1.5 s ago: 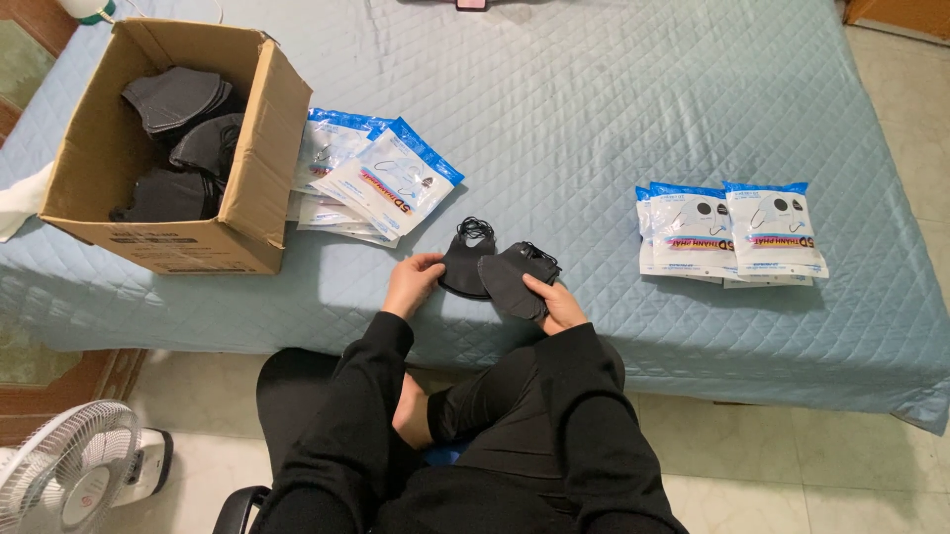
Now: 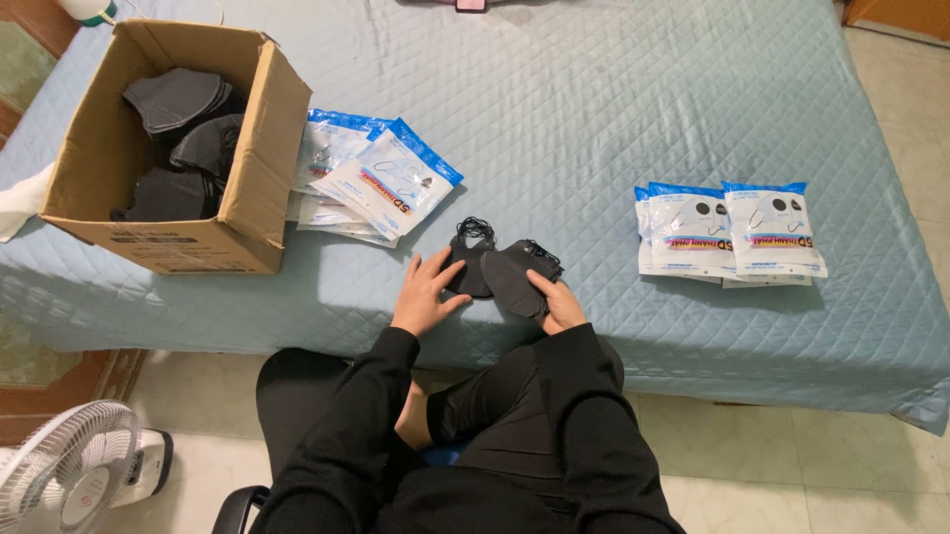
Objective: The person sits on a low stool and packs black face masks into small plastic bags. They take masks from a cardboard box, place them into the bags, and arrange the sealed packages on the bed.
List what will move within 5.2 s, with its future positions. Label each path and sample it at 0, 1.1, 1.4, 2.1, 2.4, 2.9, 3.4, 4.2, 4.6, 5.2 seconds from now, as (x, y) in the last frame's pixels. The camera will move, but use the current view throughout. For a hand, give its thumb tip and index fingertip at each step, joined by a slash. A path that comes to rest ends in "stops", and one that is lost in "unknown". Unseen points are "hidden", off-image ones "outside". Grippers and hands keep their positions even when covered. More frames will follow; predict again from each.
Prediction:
bunch of black face masks: (520, 279) (511, 282) (527, 278) (540, 264) (531, 269) (513, 281) (511, 281) (507, 278) (512, 281) (533, 275)
black face mask: hidden (498, 269) (486, 269) (468, 258) (473, 261) (465, 259) (465, 259) (465, 259) (465, 259) hidden
black face mask: hidden hidden hidden hidden hidden hidden hidden hidden (498, 269) (477, 261)
left hand: (471, 296)/(464, 260) (475, 270)/(474, 264) (451, 264)/(448, 256) (438, 269)/(437, 256) (441, 271)/(439, 256) (437, 263)/(438, 255) (436, 264)/(437, 252) (473, 271)/(463, 244) (474, 275)/(471, 263) (442, 262)/(440, 257)
right hand: (529, 272)/(526, 265) (517, 277)/(513, 265) (522, 275)/(523, 262) (545, 262)/(542, 252) (535, 268)/(531, 258) (519, 280)/(520, 267) (517, 279)/(516, 268) (515, 282)/(514, 267) (514, 284)/(514, 268) (525, 272)/(525, 259)

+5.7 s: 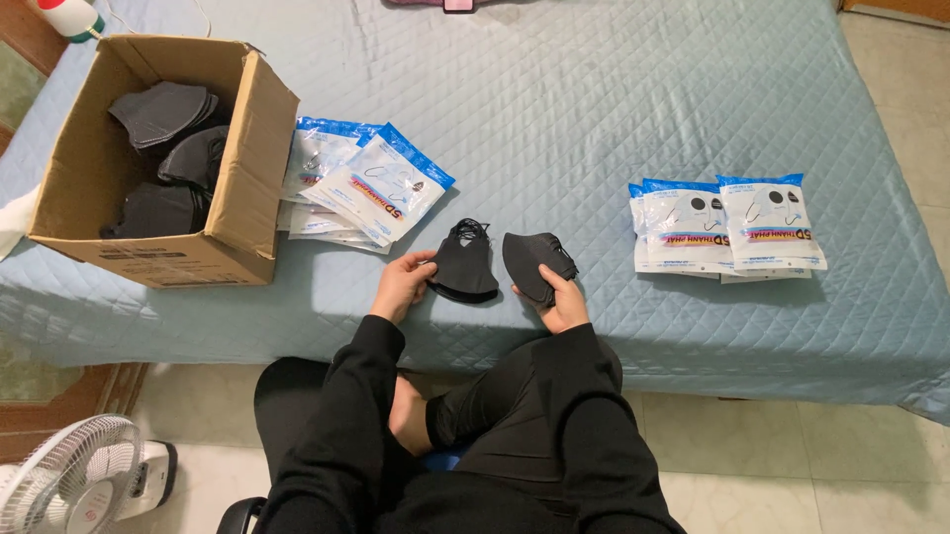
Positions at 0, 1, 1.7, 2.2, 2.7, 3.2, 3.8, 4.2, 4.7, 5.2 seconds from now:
bunch of black face masks: (537, 267) (525, 275) (504, 288) (508, 289) (514, 279) (503, 284) (521, 284) (537, 270) stops
black face mask: hidden hidden hidden hidden hidden hidden (488, 274) (462, 258) stops
left hand: (433, 265)/(433, 254) (437, 270)/(429, 256) (470, 306)/(458, 252) (470, 304)/(457, 251) (469, 302)/(457, 254) (482, 291)/(465, 251) (455, 274)/(457, 266) (432, 267)/(430, 257) stops
right hand: (541, 264)/(538, 255) (528, 272)/(523, 265) (509, 290)/(507, 276) (512, 287)/(509, 275) (518, 279)/(517, 267) (509, 289)/(509, 271) (520, 281)/(520, 266) (536, 266)/(535, 258) stops

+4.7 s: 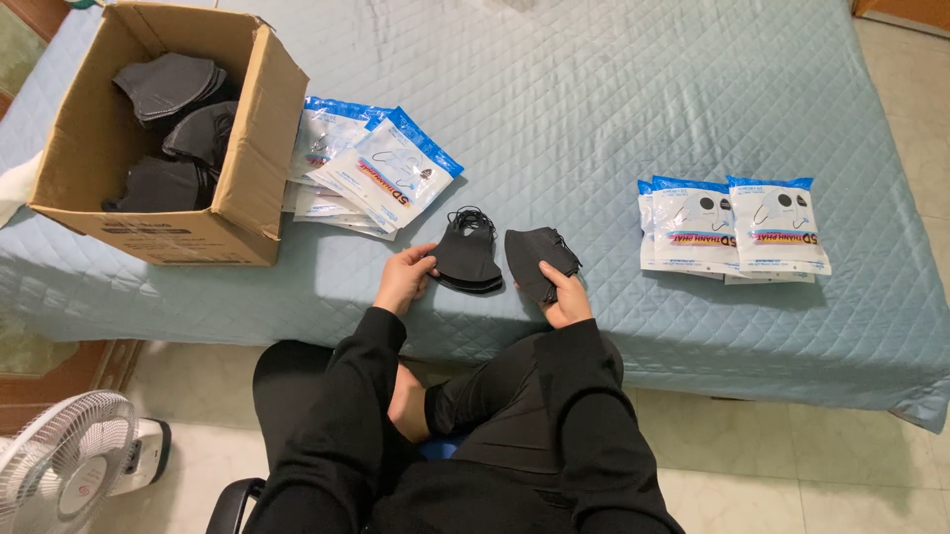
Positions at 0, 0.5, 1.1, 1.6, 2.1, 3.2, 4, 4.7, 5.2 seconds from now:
bunch of black face masks: (540, 264) (534, 265) (510, 277) (517, 272) (512, 271) (526, 273) (537, 258) stops
black face mask: hidden hidden hidden hidden hidden (485, 262) (463, 258) (462, 225) (464, 256)
left hand: (432, 258)/(433, 245) (432, 259)/(434, 248) (431, 259)/(435, 249) (430, 260)/(433, 248) (445, 257)/(443, 239) (454, 257)/(452, 249) (432, 258)/(432, 247) (428, 237)/(427, 223) (432, 261)/(433, 250)
right hand: (539, 260)/(541, 249) (533, 260)/(535, 249) (514, 276)/(512, 264) (525, 268)/(524, 258) (519, 271)/(519, 257) (520, 272)/(521, 256) (544, 257)/(542, 247) stops

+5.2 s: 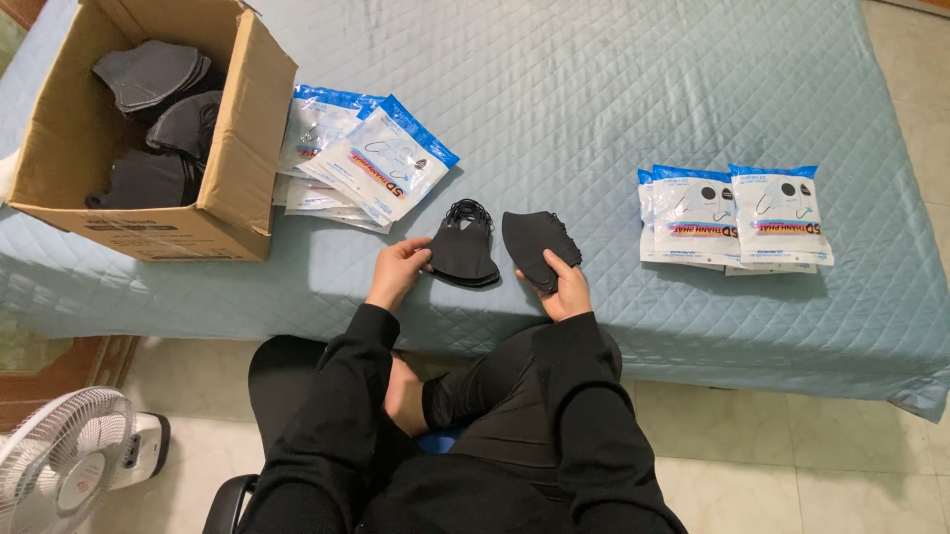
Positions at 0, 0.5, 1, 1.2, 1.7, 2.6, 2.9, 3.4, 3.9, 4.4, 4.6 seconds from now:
bunch of black face masks: (539, 249) (525, 256) (515, 262) (515, 263) (525, 254) (532, 258) (547, 249) (547, 250) (538, 253) (512, 263) (523, 255)
black face mask: hidden hidden hidden hidden hidden (493, 256) (473, 218) (474, 247) (465, 248) stops
left hand: (429, 254)/(430, 241) (464, 288)/(454, 236) (463, 286)/(462, 240) (469, 287)/(467, 240) (472, 284)/(463, 236) (457, 258)/(459, 247) (435, 232)/(435, 221) (438, 255)/(439, 240) (435, 253)/(432, 239) (445, 269)/(435, 247) (441, 266)/(431, 246)
right hand: (546, 249)/(544, 241) (533, 257)/(531, 244) (524, 263)/(522, 249) (524, 264)/(522, 251) (530, 257)/(530, 242) (532, 251)/(532, 241) (553, 243)/(548, 237) (555, 243)/(548, 240) (559, 236)/(540, 237) (525, 250)/(513, 249) (541, 240)/(524, 240)

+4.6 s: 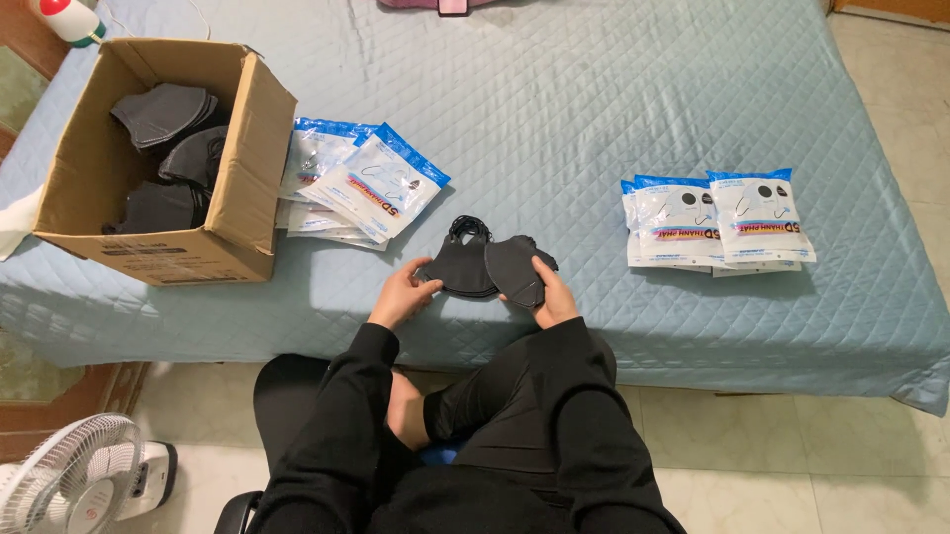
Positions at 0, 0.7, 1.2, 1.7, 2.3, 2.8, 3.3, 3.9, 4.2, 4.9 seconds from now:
bunch of black face masks: (518, 270) (507, 281) (513, 284) (538, 263) (530, 266) (515, 274) (515, 279) (516, 278) (515, 274) (529, 270)
black face mask: hidden hidden (489, 275) (463, 259) (471, 265) stops
left hand: (439, 284)/(429, 265) (476, 282)/(464, 251) (464, 283)/(465, 277) (433, 266)/(432, 257) (440, 270)/(442, 261) stops
right hand: (534, 254)/(519, 256) (518, 270)/(509, 265) (524, 268)/(517, 263) (551, 252)/(538, 252) (549, 254)/(538, 255) (526, 262)/(519, 265) (522, 263)/(516, 267) (523, 259)/(520, 262) (524, 258)/(520, 261) (539, 253)/(532, 254)

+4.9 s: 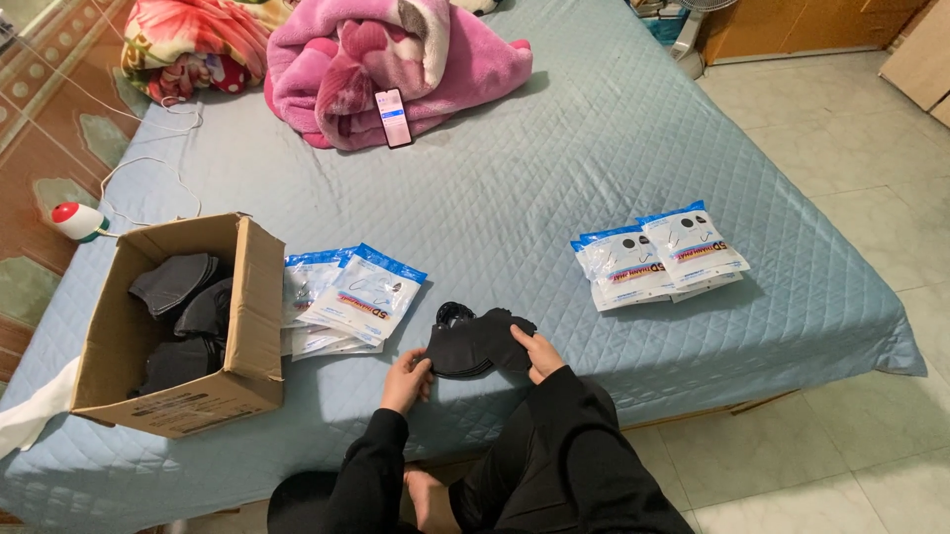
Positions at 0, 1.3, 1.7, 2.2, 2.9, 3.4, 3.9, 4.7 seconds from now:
bunch of black face masks: (505, 340) (490, 347) (510, 337) (510, 334) (504, 341) (492, 349) (486, 353) (506, 338)
black face mask: hidden (475, 344) (463, 339) (451, 343) stops
left hand: (427, 359)/(427, 352) (453, 357)/(453, 353) (434, 339)/(432, 332) (421, 353)/(419, 343) (426, 358)/(425, 348) (420, 356)/(410, 342) (455, 378)/(444, 340) (456, 371)/(437, 338)
right hand: (508, 322)/(504, 325) (499, 335)/(491, 335) (511, 327)/(505, 325) (516, 324)/(509, 327) (511, 331)/(506, 330) (495, 339)/(492, 338) (491, 344)/(487, 343) (516, 324)/(512, 323)

